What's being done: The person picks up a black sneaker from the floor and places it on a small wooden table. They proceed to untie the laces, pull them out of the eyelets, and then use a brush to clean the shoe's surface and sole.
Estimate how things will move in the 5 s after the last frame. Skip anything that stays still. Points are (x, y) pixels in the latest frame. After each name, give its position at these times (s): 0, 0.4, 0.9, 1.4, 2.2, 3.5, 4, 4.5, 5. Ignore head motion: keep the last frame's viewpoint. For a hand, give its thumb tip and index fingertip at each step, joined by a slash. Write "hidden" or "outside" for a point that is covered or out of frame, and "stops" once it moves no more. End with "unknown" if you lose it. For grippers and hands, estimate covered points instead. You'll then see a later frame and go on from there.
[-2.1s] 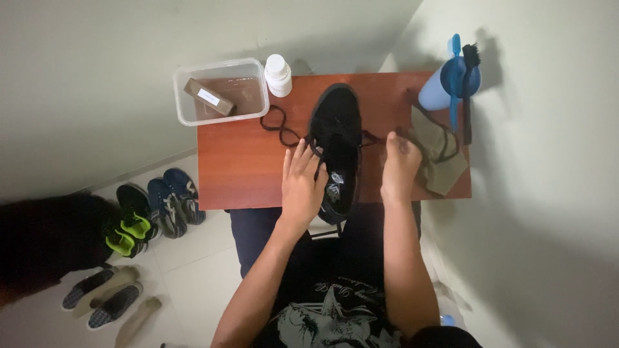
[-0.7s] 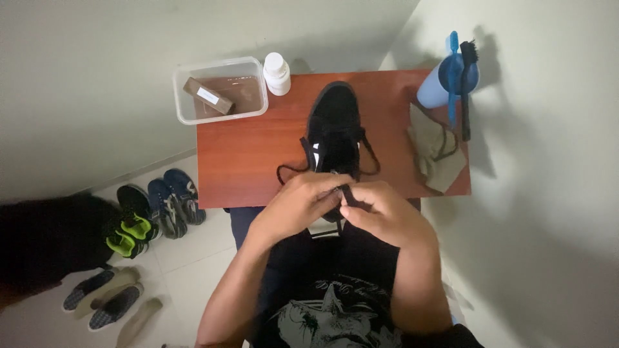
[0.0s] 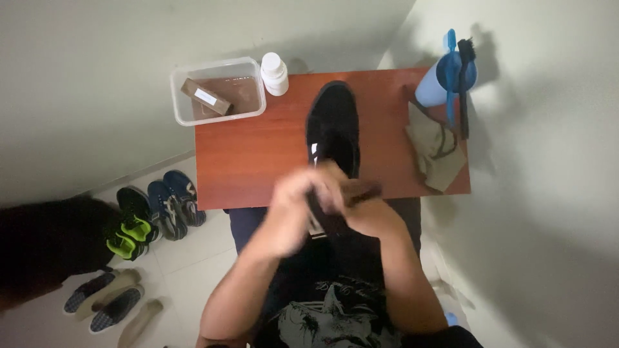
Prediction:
black shoelace: (348, 196) (388, 170) (384, 161) (360, 152) (345, 114) (334, 140) (343, 145) (357, 142) (352, 147)
left hand: (322, 187)/(332, 206) (338, 170)/(335, 147) (347, 170)/(349, 160) (356, 153)/(355, 134) (353, 155)/(351, 126) (323, 140)/(318, 132) (344, 150)/(320, 124) (343, 166)/(346, 132) (337, 147)/(344, 137)
right hand: (343, 211)/(344, 215) (439, 203)/(427, 213) (485, 185)/(470, 190) (413, 137)/(382, 151) (373, 133)/(369, 117) (344, 148)/(345, 147) (351, 155)/(345, 164) (355, 147)/(365, 142) (357, 157)/(365, 151)

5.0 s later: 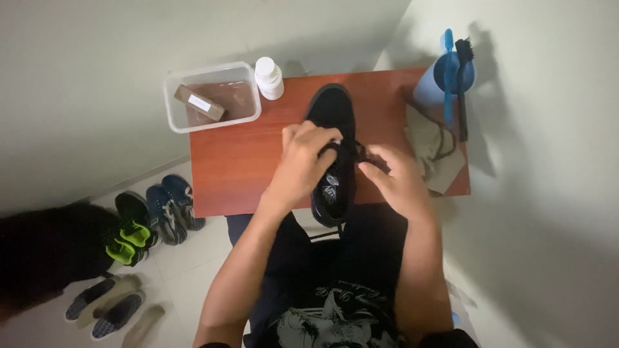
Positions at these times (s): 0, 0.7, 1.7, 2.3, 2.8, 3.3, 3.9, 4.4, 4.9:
black shoelace: (350, 151) (344, 147) (319, 128) (316, 119) (334, 175) (334, 178) hidden hidden hidden
left hand: (335, 151)/(342, 141) (305, 122)/(332, 119) (310, 112)/(323, 120) (307, 105)/(315, 108) (331, 174)/(341, 171) (328, 189)/(335, 181) (326, 178)/(323, 162) (324, 181)/(314, 161) (325, 180)/(315, 170)
right hand: (356, 161)/(364, 154) (398, 158)/(374, 161) (314, 179)/(323, 179) (334, 186)/(344, 196) (346, 183)/(344, 167) (342, 186)/(339, 160) (340, 188)/(334, 164) (349, 175)/(345, 157) (334, 178)/(340, 166)

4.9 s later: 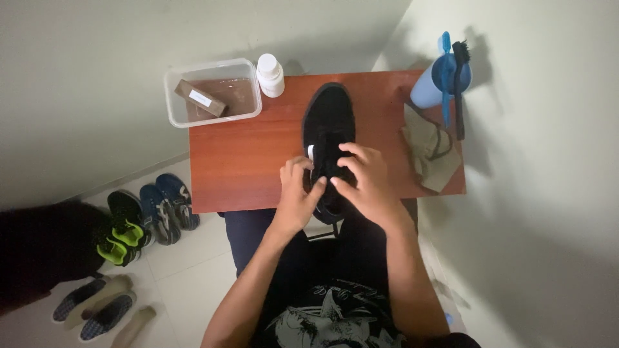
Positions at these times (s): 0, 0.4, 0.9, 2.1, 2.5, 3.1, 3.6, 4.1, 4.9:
black sneaker with white side stripe: (329, 151) (329, 151) (330, 153) (331, 147) (327, 142) (310, 129) (308, 115) (314, 120) (340, 141)
left hand: (324, 179)/(315, 169) (324, 177)/(312, 168) (304, 159)/(309, 153) (330, 201)/(312, 170) (335, 186)/(302, 162) (282, 165)/(264, 148) (279, 152)/(262, 139) (286, 153)/(272, 143) (335, 192)/(305, 158)
right hand: (334, 176)/(339, 165) (331, 181)/(336, 164) (344, 176)/(338, 159) (358, 158)/(370, 144) (348, 156)/(335, 163) (404, 153)/(426, 138) (311, 173)/(337, 145) (283, 228)/(275, 195) (349, 162)/(336, 151)

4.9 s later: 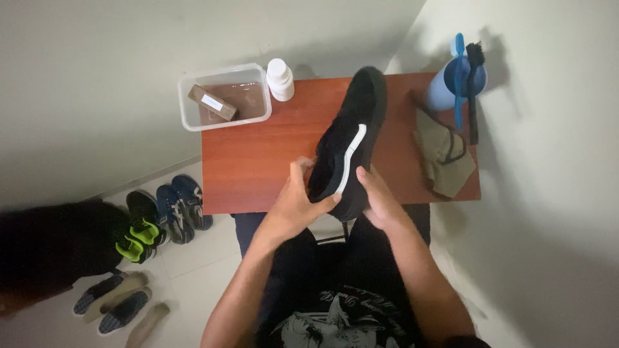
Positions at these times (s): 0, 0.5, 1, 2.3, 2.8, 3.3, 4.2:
black sneaker with white side stripe: (349, 143) (348, 133) (339, 169) (304, 178) (305, 177) (311, 176) (308, 173)
wooden shoe brush with black bristles: (212, 102) (212, 102) (212, 102) (210, 100) (219, 87) stops
left hand: (343, 195)/(314, 160) (293, 193)/(248, 172) (334, 189)/(331, 159) (334, 185)/(323, 170) (328, 183)/(317, 156) (312, 176)/(297, 149) (228, 89)/(217, 86)
right hand: (359, 164)/(346, 153) (375, 174)/(398, 114) (363, 186)/(338, 143) (218, 116)/(225, 92) (225, 101)/(229, 71) (232, 98)/(229, 66) (234, 103)/(225, 74)

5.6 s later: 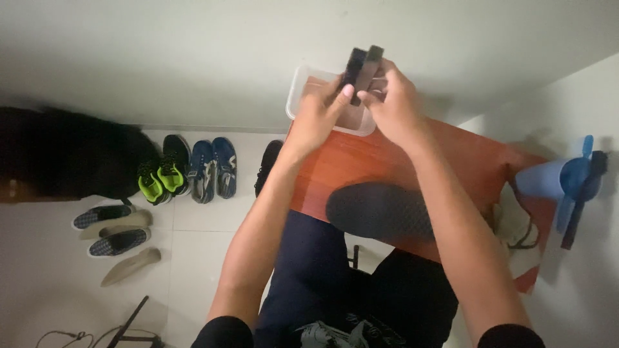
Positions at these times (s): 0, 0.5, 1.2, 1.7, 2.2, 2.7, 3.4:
wooden shoe brush with black bristles: (364, 73) (354, 85) (363, 74) (357, 82) (365, 77) (365, 75) (361, 82)
left hand: (349, 88)/(356, 71) (317, 58)/(345, 64) (333, 72)/(360, 73) (321, 61)/(358, 70) (332, 73)/(357, 77) (330, 71)/(354, 72) (331, 66)/(355, 69)
right hand: (361, 95)/(366, 67) (356, 103)/(347, 90) (358, 92)/(370, 62) (355, 103)/(351, 81) (361, 95)/(371, 67) (359, 93)/(370, 62) (358, 101)/(369, 69)

